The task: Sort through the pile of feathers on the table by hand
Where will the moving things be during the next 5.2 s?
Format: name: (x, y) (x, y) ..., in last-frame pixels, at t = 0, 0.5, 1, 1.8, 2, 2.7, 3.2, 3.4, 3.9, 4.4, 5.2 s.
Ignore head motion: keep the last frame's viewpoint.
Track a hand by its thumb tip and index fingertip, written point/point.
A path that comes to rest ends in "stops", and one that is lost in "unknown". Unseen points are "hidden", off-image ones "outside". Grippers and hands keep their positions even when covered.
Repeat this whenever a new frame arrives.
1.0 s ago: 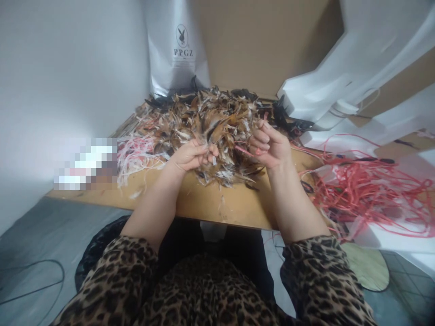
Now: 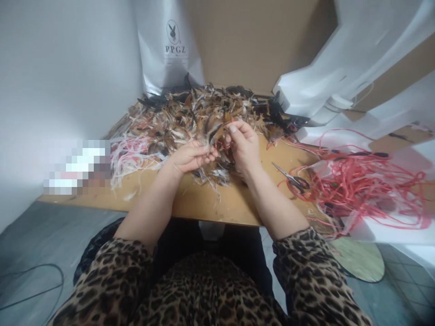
bunch of brown and black feathers: (215, 132) (195, 134) (196, 123) (213, 133) (213, 134) (216, 158) (230, 133) (219, 129) (215, 163) (234, 138) (232, 162)
thin pink tie string: (224, 134) (225, 146) (221, 141) (225, 145) (226, 144) hidden hidden hidden hidden hidden hidden
left hand: (212, 150)/(211, 151) (197, 153)/(196, 158) (202, 141)/(201, 145) (216, 149)/(219, 152) (218, 149)/(219, 153) (227, 174)/(220, 180) (231, 154)/(224, 161) (224, 144)/(220, 152) (215, 161)/(217, 166) (230, 156)/(226, 164) (227, 167)/(225, 174)
right hand: (231, 123)/(231, 129) (250, 125)/(249, 128) (230, 138)/(229, 143) (232, 137)/(231, 141) (232, 136)/(232, 140) (217, 158)/(219, 160) (225, 147)/(228, 147) (226, 141)/(227, 144) (212, 156)/(214, 161) (218, 149)/(226, 155) (224, 151)/(228, 153)

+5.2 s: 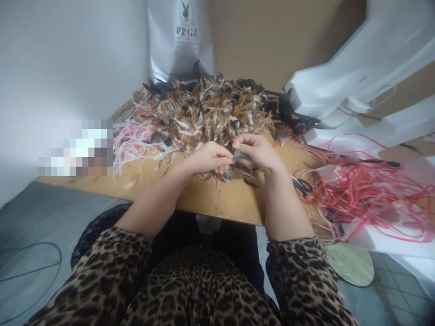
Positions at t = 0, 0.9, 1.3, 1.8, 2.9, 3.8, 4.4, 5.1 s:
bunch of brown and black feathers: (237, 158) (224, 127) (225, 152) (225, 158) (231, 146) (232, 150) (233, 151) (230, 148)
left hand: (232, 162)/(229, 170) (226, 139)/(223, 144) (223, 153)/(223, 160) (229, 156)/(226, 164) (226, 135)/(223, 140) (230, 140)/(227, 145) (233, 149)/(227, 148) (229, 143)/(222, 142)
right hand: (230, 146)/(233, 148) (225, 139)/(226, 143) (224, 143)/(224, 145) (224, 143)/(224, 147) (232, 135)/(231, 136) (231, 137)/(230, 139) (235, 136)/(230, 137) (234, 140)/(232, 141)

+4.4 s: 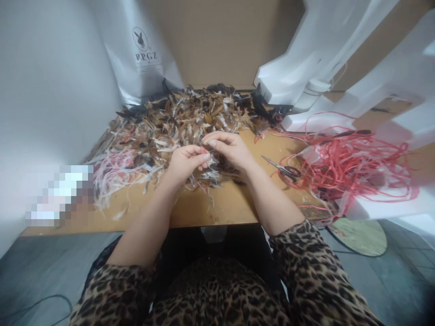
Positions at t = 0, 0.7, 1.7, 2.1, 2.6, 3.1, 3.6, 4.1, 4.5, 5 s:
bunch of brown and black feathers: (211, 158) (209, 155) (207, 155) (203, 154) (205, 154) (208, 154) (207, 156) (205, 154) stops
left hand: (211, 156)/(207, 156) (206, 151)/(200, 151) (208, 152)/(200, 150) (201, 150)/(199, 147) (201, 151)/(202, 148) (203, 154)/(204, 147) (206, 154)/(203, 148) (203, 151)/(201, 149) (201, 151)/(200, 147) (197, 149)/(198, 151)
right hand: (208, 144)/(205, 145) (210, 147)/(209, 148) (206, 149)/(203, 149) (204, 149)/(201, 149) (203, 149)/(201, 148) (204, 151)/(202, 152) (207, 153)/(206, 154) (203, 151)/(204, 150) (202, 153)/(204, 147) (201, 155)/(203, 149)

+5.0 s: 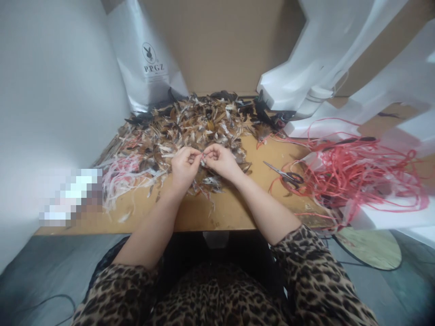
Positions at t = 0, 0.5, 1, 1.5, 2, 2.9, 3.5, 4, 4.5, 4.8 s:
bunch of brown and black feathers: (204, 160) (204, 160) (206, 160) (207, 156) (207, 157) (203, 151) (204, 150) (204, 145) (207, 150) (208, 151)
left hand: (199, 155)/(201, 157) (201, 156)/(202, 158) (203, 156)/(203, 158) stops
right hand: (203, 161)/(205, 155) (205, 158)/(204, 153) (209, 155)/(208, 155) (217, 151)/(216, 150) (211, 152)/(210, 151) (205, 155)/(209, 155) (204, 158)/(209, 158) (204, 155)/(210, 156) (206, 149)/(211, 153) (205, 150)/(211, 153)

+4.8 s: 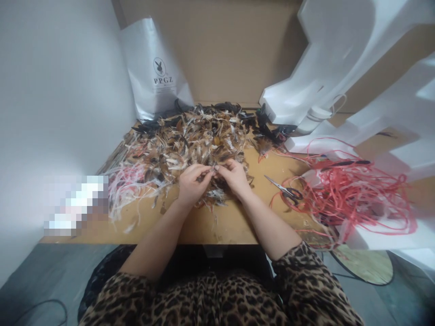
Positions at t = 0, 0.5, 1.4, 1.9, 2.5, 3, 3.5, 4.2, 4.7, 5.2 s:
bunch of brown and black feathers: (214, 167) (214, 169) (212, 163) (212, 164) (215, 163) (213, 167) (208, 165) (208, 167) (206, 164) (205, 162)
left hand: (211, 172)/(213, 170) (210, 173)/(214, 173) (209, 171)/(210, 173) (209, 171)/(208, 174) (210, 170)/(209, 172) (213, 173)/(211, 175) (209, 169)/(205, 172) stops
right hand: (211, 166)/(216, 168) (211, 169)/(214, 171) (214, 169)/(215, 175) (212, 170)/(216, 176) (213, 171)/(214, 170) (212, 169)/(214, 168) (209, 172)/(212, 173) (209, 170)/(210, 175) (207, 171)/(209, 177) (206, 171)/(209, 172)

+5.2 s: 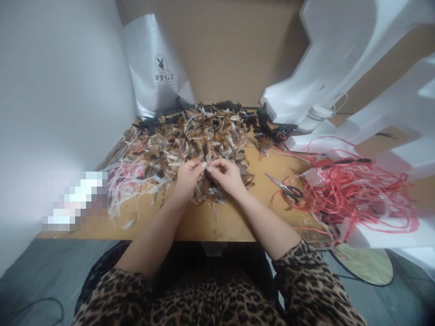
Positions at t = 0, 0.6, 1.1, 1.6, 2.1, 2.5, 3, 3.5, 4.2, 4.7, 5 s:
bunch of brown and black feathers: (206, 158) (208, 158) (203, 158) (212, 153) (264, 139) (261, 144) (263, 150) stops
small brown and white feather: hidden hidden hidden (205, 156) (211, 154) (209, 153) (204, 152) (206, 153) (213, 159) (216, 167) (217, 169)
small brown and white feather: hidden hidden hidden hidden hidden hidden hidden (223, 154) (222, 160) (217, 162) (216, 161)
left hand: (208, 163)/(205, 169) (211, 166)/(207, 169) (209, 168)/(206, 172) (209, 161)/(206, 163) (209, 163)/(209, 161) (207, 161)/(206, 160) (202, 157)/(201, 157) (205, 159)/(203, 158) (212, 164)/(211, 165) (218, 172)/(217, 172) (218, 173)/(216, 175)
right hand: (207, 167)/(209, 168) (208, 168)/(211, 171) (207, 172)/(209, 175) (216, 165)/(215, 168) (265, 145)/(262, 149) (261, 151)/(263, 150) (232, 153)/(232, 155) (224, 160)/(223, 163) (222, 160)/(227, 160) (214, 166)/(218, 166) (218, 161)/(219, 160)

